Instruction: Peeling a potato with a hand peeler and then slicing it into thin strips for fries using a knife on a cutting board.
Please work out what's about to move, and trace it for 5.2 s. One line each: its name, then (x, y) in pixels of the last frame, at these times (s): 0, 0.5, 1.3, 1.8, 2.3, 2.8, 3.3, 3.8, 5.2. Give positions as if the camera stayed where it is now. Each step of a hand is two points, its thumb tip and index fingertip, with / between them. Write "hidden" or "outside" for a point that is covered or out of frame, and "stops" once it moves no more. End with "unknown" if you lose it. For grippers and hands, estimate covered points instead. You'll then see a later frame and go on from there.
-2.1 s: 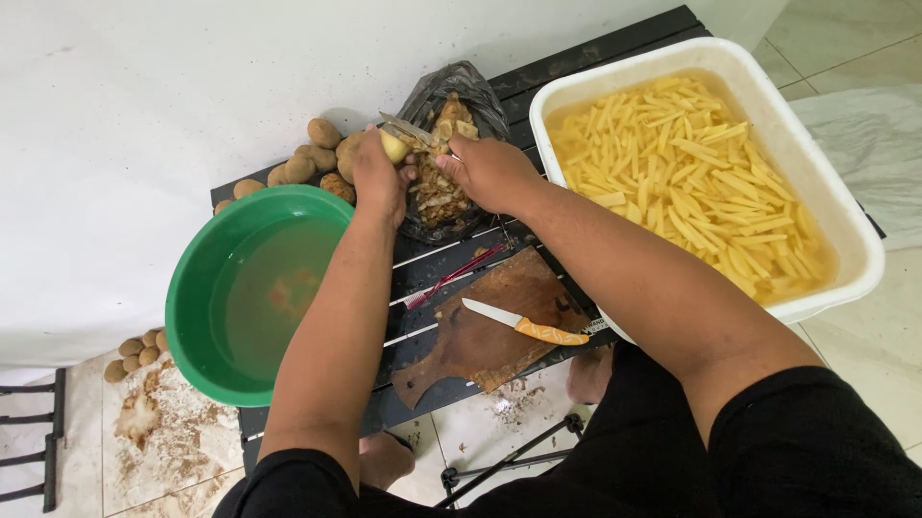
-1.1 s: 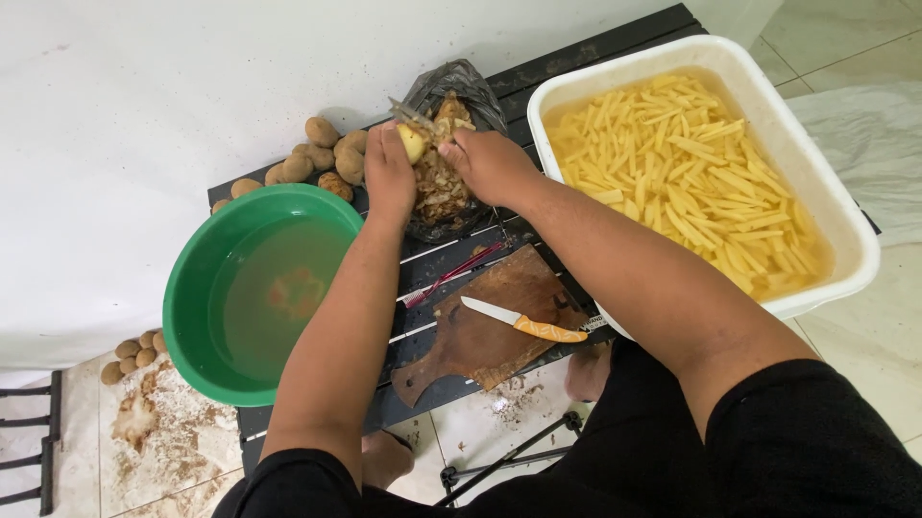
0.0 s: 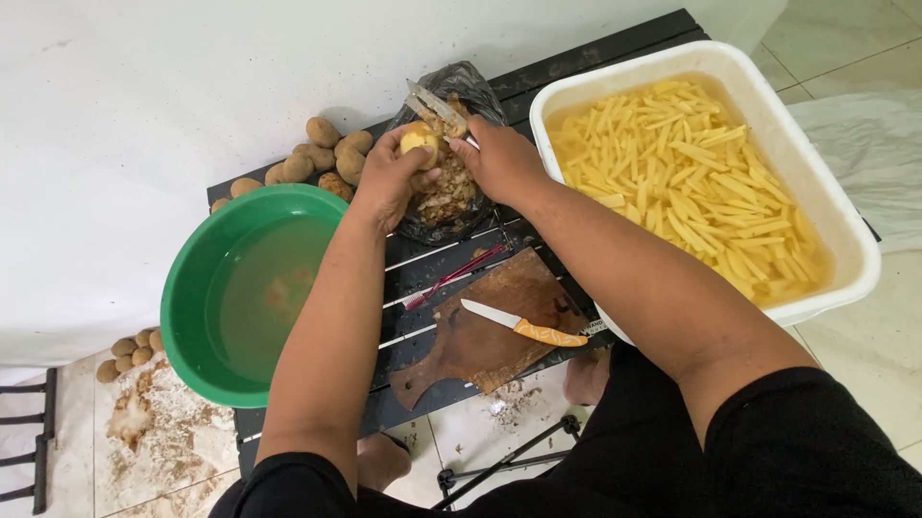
partly peeled yellow potato: (419, 147) (418, 148) (416, 149) (399, 144) (407, 152) (405, 148) (402, 146) (407, 148) (428, 157)
metal hand peeler: (442, 112) (446, 107) (446, 107) (419, 143) (417, 140) (425, 138) (433, 134) (427, 142) (438, 136)
left hand: (429, 147)/(413, 130) (446, 178)/(460, 118) (436, 160)/(402, 120) (428, 162)/(412, 129) (431, 167)/(415, 151) (436, 154)/(397, 132) (433, 157)/(411, 132) (435, 162)/(398, 127) (443, 175)/(421, 142)
right hand: (452, 138)/(472, 140) (463, 143)/(469, 124) (460, 136)/(477, 115) (439, 148)/(450, 153) (439, 145)/(449, 147) (447, 143)/(468, 167) (453, 153)/(478, 159) (444, 158)/(469, 159) (454, 137)/(471, 168)

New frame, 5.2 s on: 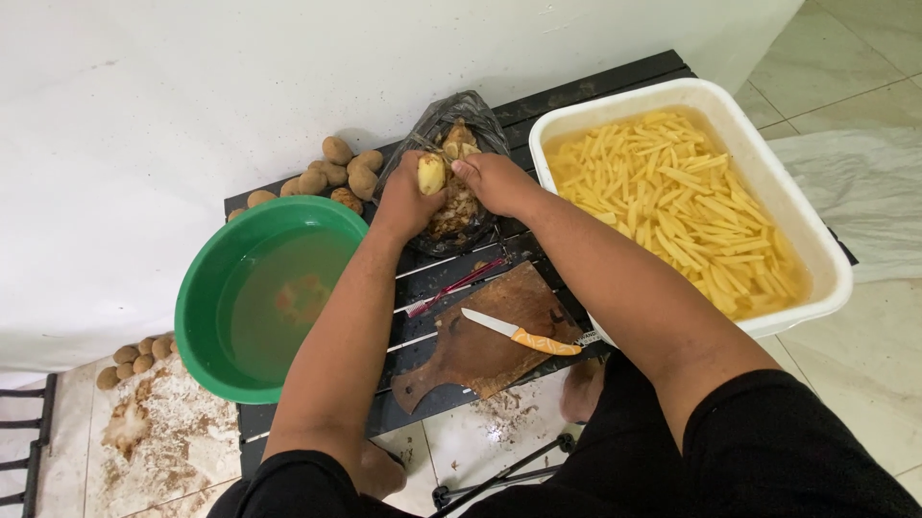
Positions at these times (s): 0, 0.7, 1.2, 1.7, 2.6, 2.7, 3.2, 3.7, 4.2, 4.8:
partly peeled yellow potato: (431, 174) (424, 175) (412, 173) (417, 165) (409, 173) (416, 171) (424, 170) (429, 175) (419, 172) (425, 177)
left hand: (445, 191)/(425, 161) (440, 187)/(415, 164) (432, 183)/(402, 150) (441, 175)/(420, 154) (424, 179)/(412, 160) (429, 178)/(418, 158) (438, 182)/(422, 164) (438, 185)/(413, 156) (440, 179)/(418, 161) (445, 187)/(416, 172)
right hand: (455, 156)/(471, 186) (447, 170)/(458, 167) (448, 174)/(460, 179) (453, 158)/(473, 187) (451, 174)/(467, 177) (451, 171)/(467, 167) (456, 165)/(473, 189) (450, 165)/(469, 187) (450, 173)/(467, 181) (445, 171)/(457, 169)

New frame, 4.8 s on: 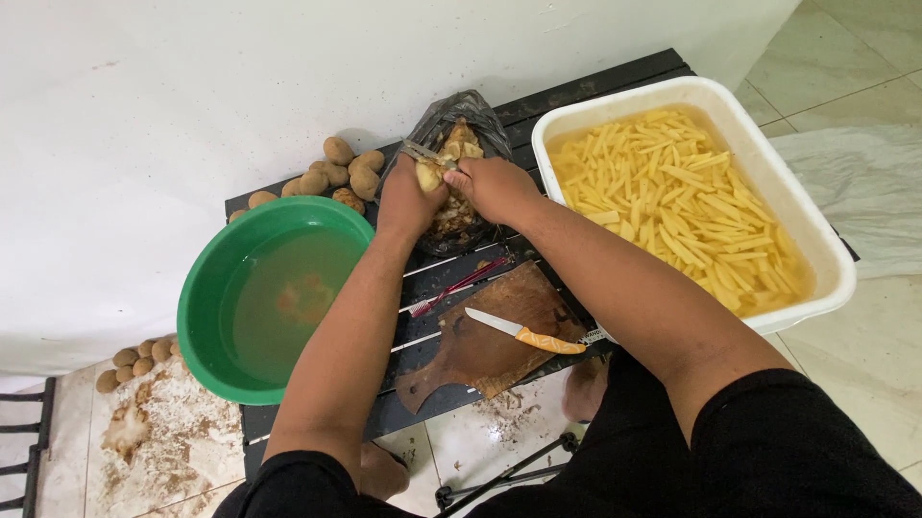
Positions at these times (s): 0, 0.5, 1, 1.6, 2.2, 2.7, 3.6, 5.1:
left hand: (449, 185)/(419, 170) (438, 177)/(406, 159) (451, 188)/(427, 168) (442, 181)/(419, 165) (457, 194)/(433, 174) (451, 189)/(429, 175) (449, 177)/(423, 155) (449, 182)/(437, 162)
right hand: (448, 168)/(460, 166) (445, 178)/(470, 189) (457, 153)/(469, 187) (456, 169)/(474, 177) (458, 156)/(472, 182) (451, 158)/(469, 187) (459, 154)/(471, 186) (457, 151)/(470, 181)

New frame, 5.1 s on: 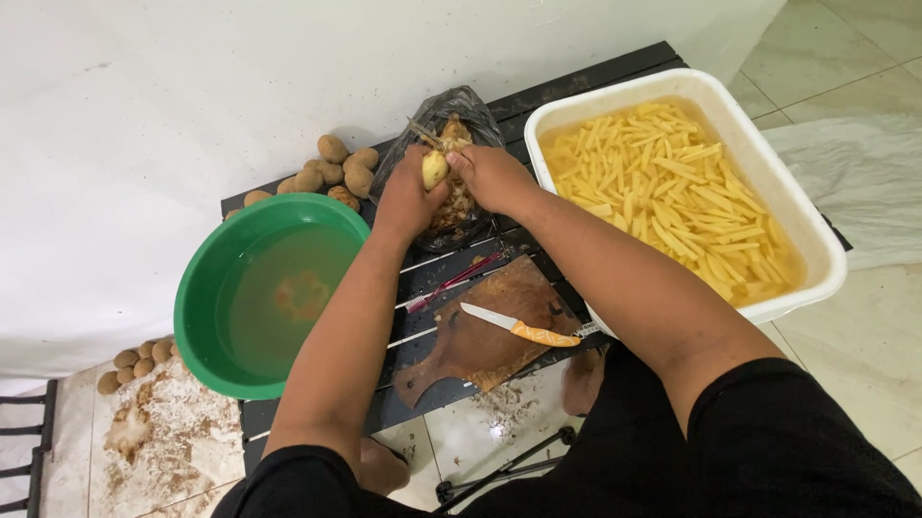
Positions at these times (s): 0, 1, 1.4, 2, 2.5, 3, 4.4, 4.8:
partly peeled yellow potato: (434, 170) (429, 171) (418, 165) (415, 159) (431, 164) (433, 167) (418, 165) (420, 159)
left hand: (443, 179)/(431, 158) (436, 179)/(420, 163) (432, 171)/(409, 154) (433, 164)/(416, 147) (449, 172)/(434, 156) (456, 179)/(440, 167) (429, 174)/(400, 148) (436, 167)/(408, 143)

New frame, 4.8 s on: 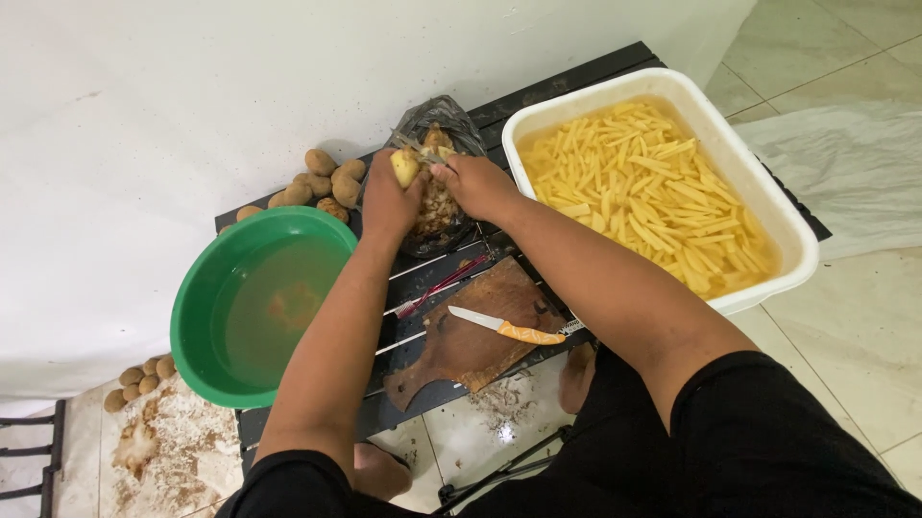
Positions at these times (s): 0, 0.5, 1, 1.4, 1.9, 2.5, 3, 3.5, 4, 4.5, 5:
partly peeled yellow potato: (405, 167) (385, 157) (385, 153) (401, 168) (398, 171) (393, 168) (389, 162) (401, 169) (435, 212) (437, 216) (428, 210)
metal hand peeler: (421, 151) (407, 168) (406, 165) (414, 150) (419, 155) (411, 153) (411, 151) (417, 150) (423, 159) stops
left hand: (421, 174)/(393, 152) (393, 173)/(374, 146) (390, 171)/(371, 143) (416, 177)/(386, 152) (412, 178)/(386, 157) (410, 177)/(383, 158) (405, 171)/(378, 150) (408, 177)/(387, 154) (428, 230)/(428, 194) (437, 238)/(426, 195) (429, 230)/(413, 192)
right hand: (434, 159)/(447, 182) (424, 179)/(440, 191) (426, 174)/(436, 186) (430, 162)/(442, 184) (431, 164)/(443, 174) (426, 167)/(436, 168) (429, 163)/(441, 195) (434, 160)/(439, 177) (435, 177)/(447, 158) (441, 183)/(453, 164) (445, 183)/(456, 164)

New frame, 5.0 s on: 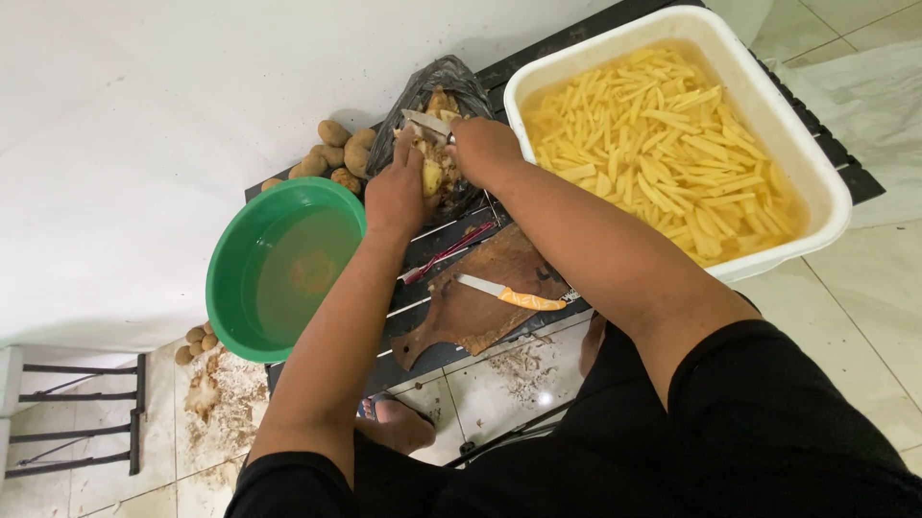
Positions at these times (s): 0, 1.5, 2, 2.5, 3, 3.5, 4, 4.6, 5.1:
partly peeled yellow potato: (431, 176) (388, 163) (409, 212) (457, 296) stops
metal hand peeler: (431, 125) (438, 114) (460, 193) (485, 281) (464, 309) (458, 305) (453, 300) (441, 287) (469, 297)
left hand: (432, 196)/(415, 158) (405, 147)/(409, 172) (417, 194)/(413, 201) (481, 306)/(453, 273) (477, 316)/(442, 273) stops
right hand: (446, 148)/(460, 127) (458, 128)/(478, 131) (433, 152)/(452, 178) (504, 301)/(508, 297) (490, 344)/(475, 297) (489, 343)/(467, 296) (481, 345)/(462, 299) (465, 327)/(450, 279) (486, 332)/(490, 304)

